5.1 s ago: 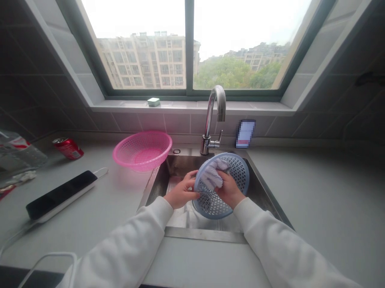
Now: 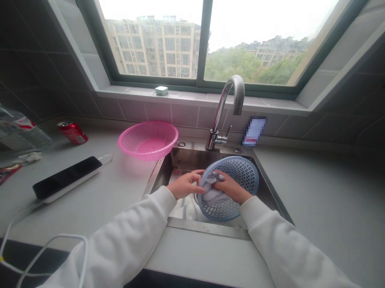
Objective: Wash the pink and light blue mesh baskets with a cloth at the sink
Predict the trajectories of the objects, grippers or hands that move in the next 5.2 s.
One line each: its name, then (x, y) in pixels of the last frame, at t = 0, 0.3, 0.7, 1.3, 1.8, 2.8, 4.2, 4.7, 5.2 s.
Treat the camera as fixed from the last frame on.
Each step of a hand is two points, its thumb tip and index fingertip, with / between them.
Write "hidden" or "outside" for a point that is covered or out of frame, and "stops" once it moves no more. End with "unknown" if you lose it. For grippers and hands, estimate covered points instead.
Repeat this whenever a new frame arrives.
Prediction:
light blue mesh basket: (229, 188) (230, 185) (227, 184) (222, 180) (224, 181) (224, 178) (222, 176) (219, 176) (223, 176)
white cloth: (213, 187) (221, 171) (216, 175) (213, 178) (216, 179) (215, 181) (213, 181) (217, 176) (224, 172)
left hand: (208, 193)/(199, 190) (209, 192)/(205, 190) (208, 184)/(202, 177) (208, 193)/(204, 161) (208, 193)/(205, 161) (207, 197)/(206, 161) (210, 198)/(203, 160) (209, 198)/(206, 160) (208, 195)/(206, 160)
right hand: (213, 185)/(208, 177) (222, 167)/(222, 164) (216, 173)/(216, 165) (213, 175)/(210, 168) (215, 172)/(213, 168) (214, 176)/(210, 174) (212, 176)/(211, 169) (218, 170)/(217, 166) (222, 166)/(220, 164)

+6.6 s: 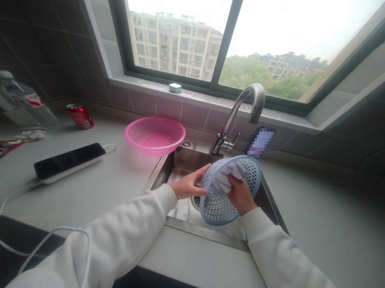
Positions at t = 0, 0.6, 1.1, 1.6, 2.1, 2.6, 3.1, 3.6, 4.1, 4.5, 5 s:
light blue mesh basket: (230, 190) (229, 189) (227, 188) (225, 185) (226, 182) (227, 180) (227, 180) (231, 179) (229, 179) stops
white cloth: (228, 176) (216, 182) (215, 183) (217, 185) (214, 188) (214, 190) (214, 187) (216, 184) stops
left hand: (210, 195)/(211, 164) (209, 193)/(210, 164) (210, 195)/(209, 164) (209, 198)/(208, 163) (209, 205)/(210, 164) (210, 207)/(211, 164) (212, 200)/(210, 165) (212, 199)/(211, 165) stops
right hand: (226, 173)/(227, 167) (215, 183)/(218, 171) (214, 185)/(216, 172) (216, 182)/(216, 174) (212, 186)/(212, 175) (212, 187)/(211, 177) (213, 183)/(213, 174) (219, 179)/(216, 173) (214, 183)/(215, 174) stops

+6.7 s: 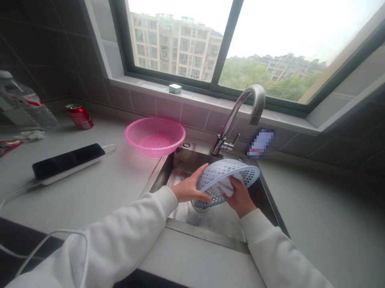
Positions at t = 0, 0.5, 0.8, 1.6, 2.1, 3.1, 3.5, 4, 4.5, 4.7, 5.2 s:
white cloth: (224, 184) (227, 181) (219, 186) (216, 187) (216, 187) (229, 178) (227, 180) (224, 183) (216, 184) (217, 187) (229, 182)

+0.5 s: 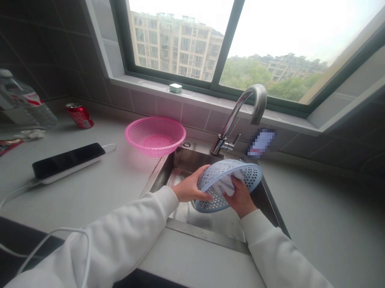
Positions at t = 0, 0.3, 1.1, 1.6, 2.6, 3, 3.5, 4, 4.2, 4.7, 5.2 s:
white cloth: (227, 182) (220, 186) (216, 187) (216, 188) (230, 178) (228, 180) (225, 183) (217, 184) (218, 187) (229, 182) (230, 178)
right hand: (226, 173)/(224, 171) (221, 177)/(221, 173) (216, 180)/(215, 173) (216, 182)/(219, 173) (229, 174)/(226, 170) unknown

